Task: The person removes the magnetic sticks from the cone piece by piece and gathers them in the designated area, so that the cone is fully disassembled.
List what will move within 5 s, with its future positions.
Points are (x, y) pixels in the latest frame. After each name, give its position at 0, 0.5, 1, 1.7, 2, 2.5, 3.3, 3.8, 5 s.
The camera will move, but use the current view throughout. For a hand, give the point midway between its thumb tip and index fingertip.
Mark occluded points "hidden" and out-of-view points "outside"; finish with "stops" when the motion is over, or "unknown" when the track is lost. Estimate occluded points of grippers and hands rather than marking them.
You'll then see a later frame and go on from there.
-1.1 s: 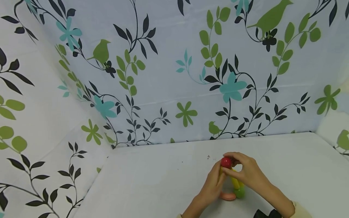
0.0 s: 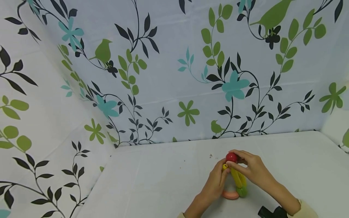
red ball: (231, 158) (239, 149) (242, 153) stops
straight yellow stick: (236, 178) (236, 178) (235, 176) (235, 176) (235, 176) (235, 176) (235, 176) (236, 177) (251, 173)
left hand: (227, 163) (226, 163) (224, 164) (224, 166) (224, 165) (223, 166) (221, 170) stops
right hand: (226, 158) (233, 150) (236, 153) (238, 153) (238, 153) (243, 153) (236, 177) (234, 183) (250, 179)

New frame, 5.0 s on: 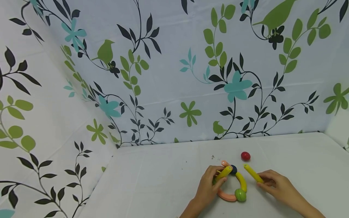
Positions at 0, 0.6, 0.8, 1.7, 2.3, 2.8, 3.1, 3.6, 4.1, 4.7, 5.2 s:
straight yellow stick: (254, 174) (273, 170) (279, 171) (278, 172) stops
straight peach stick: (225, 163) (225, 163) (225, 163) (225, 163) (225, 164) (231, 170) (233, 172) (237, 168) (242, 168) (269, 178) (278, 183)
straight yellow stick: (224, 173) (224, 173) (224, 173) (224, 173) (224, 174) (228, 179) stops
dark blue ball: (233, 170) (233, 170) (233, 170) (233, 170) (234, 170) (241, 177) stops
curved yellow stick: (242, 180) (242, 180) (242, 180) (242, 180) (242, 181) (248, 193) stops
curved yellow stick: hidden hidden hidden (220, 171) (220, 171) (225, 175) stops
green ball: (240, 195) (240, 195) (240, 195) (240, 195) (240, 195) (243, 204) stops
curved peach stick: (227, 197) (227, 197) (227, 197) (227, 197) (225, 196) (227, 202) stops
left hand: (223, 172) (223, 172) (223, 172) (219, 178) (218, 179) (221, 183) stops
right hand: (253, 180) (275, 175) (282, 175) (276, 172) (247, 177) (234, 175) (232, 176) (234, 173) (240, 173) (269, 183) (280, 185)

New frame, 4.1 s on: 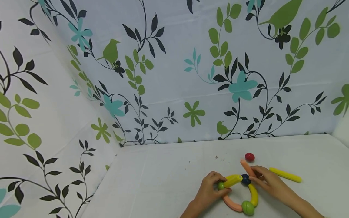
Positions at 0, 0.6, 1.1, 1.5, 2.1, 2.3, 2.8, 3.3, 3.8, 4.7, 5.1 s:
straight peach stick: (248, 169) (275, 179) (285, 184) (286, 183) (283, 181) stops
straight yellow stick: (233, 181) (233, 181) (233, 181) (233, 181) (233, 180) (234, 180) (237, 186) (239, 184) (239, 181) (265, 177) (278, 187)
dark blue ball: (246, 179) (246, 179) (246, 179) (246, 179) (247, 180) (249, 183) (256, 193) hidden hidden (257, 196) (257, 196)
curved yellow stick: (254, 194) (254, 194) (254, 194) (254, 194) (253, 195) (254, 199) (257, 210) stops
curved yellow stick: (230, 177) (230, 177) (230, 177) (230, 177) (229, 177) (231, 177) hidden hidden hidden (243, 186) (243, 186)
green ball: (221, 186) (221, 186) (221, 186) (221, 186) (221, 183) (222, 183) (226, 186) stops
green ball: (248, 208) (248, 208) (248, 208) (248, 208) (245, 207) (243, 209) (240, 215) stops
right hand: (245, 174) (274, 185) (285, 187) (287, 184) (275, 183) (262, 185) (235, 186) (228, 186) (229, 184) (264, 183) (279, 192)

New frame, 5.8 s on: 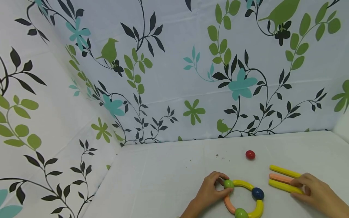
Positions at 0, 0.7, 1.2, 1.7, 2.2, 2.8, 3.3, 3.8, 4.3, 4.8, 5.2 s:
dark blue ball: (258, 194) (254, 192) (245, 193) (242, 194) (243, 193) (234, 194) (234, 193) (235, 192) (236, 182) (235, 161) (233, 155)
curved yellow stick: (258, 210) (259, 207) (257, 211) (255, 211) (255, 212) (251, 209) (253, 209) (250, 206) stops
curved yellow stick: (243, 184) (239, 185) (231, 191) (227, 195) (226, 195) (224, 197) (224, 198) (224, 197) (224, 198) (222, 201) (222, 201)
green ball: (229, 185) (226, 189) (223, 208) (220, 213) (219, 213) (220, 215) stops
curved peach stick: (229, 205) (230, 209) (226, 215) hidden hidden hidden hidden hidden hidden hidden hidden
left hand: (228, 183) (226, 186) (232, 190) (230, 194) (231, 193) (234, 193) (233, 192) (229, 192) (229, 191) (230, 192) (225, 192)
right hand: (287, 188) (254, 190) (239, 192) (234, 193) (237, 192) (236, 197) (236, 195) (230, 190) (232, 180) (232, 161) (230, 155)

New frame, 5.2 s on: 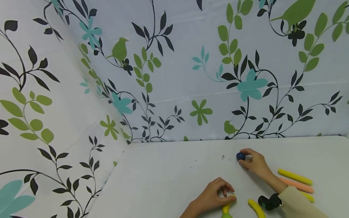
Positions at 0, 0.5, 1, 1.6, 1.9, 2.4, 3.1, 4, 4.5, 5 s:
curved yellow stick: (257, 208) (257, 208) (257, 208) (262, 213) (262, 211) (266, 216) (261, 203) (230, 173) (226, 174) (224, 175)
curved yellow stick: (227, 204) (227, 204) (227, 204) (229, 202) (232, 196) (233, 196) (234, 196) stops
green ball: (227, 216) (227, 216) (227, 216) outside (227, 212) (227, 210) stops
left hand: (232, 194) (230, 195) (232, 204) (230, 203) (230, 199) (230, 206) (230, 206) (229, 207) (229, 207) (227, 205)
right hand: (237, 157) (238, 157) (242, 170) (256, 213) outside outside (252, 206) (227, 173) (226, 177) (225, 186)

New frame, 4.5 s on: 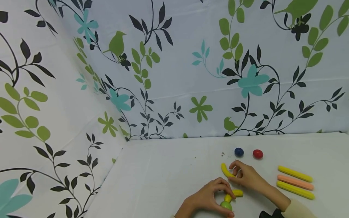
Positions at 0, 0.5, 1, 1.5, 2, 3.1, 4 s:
curved yellow stick: (234, 194) (236, 195) (241, 198) (240, 198) (239, 185) (232, 178) (230, 178)
green ball: (226, 206) (227, 205) (229, 204) (229, 204) (228, 204) (229, 204) (234, 206)
right hand: (226, 174) (225, 184) (230, 199) (231, 199) (230, 185) (231, 176) (232, 201)

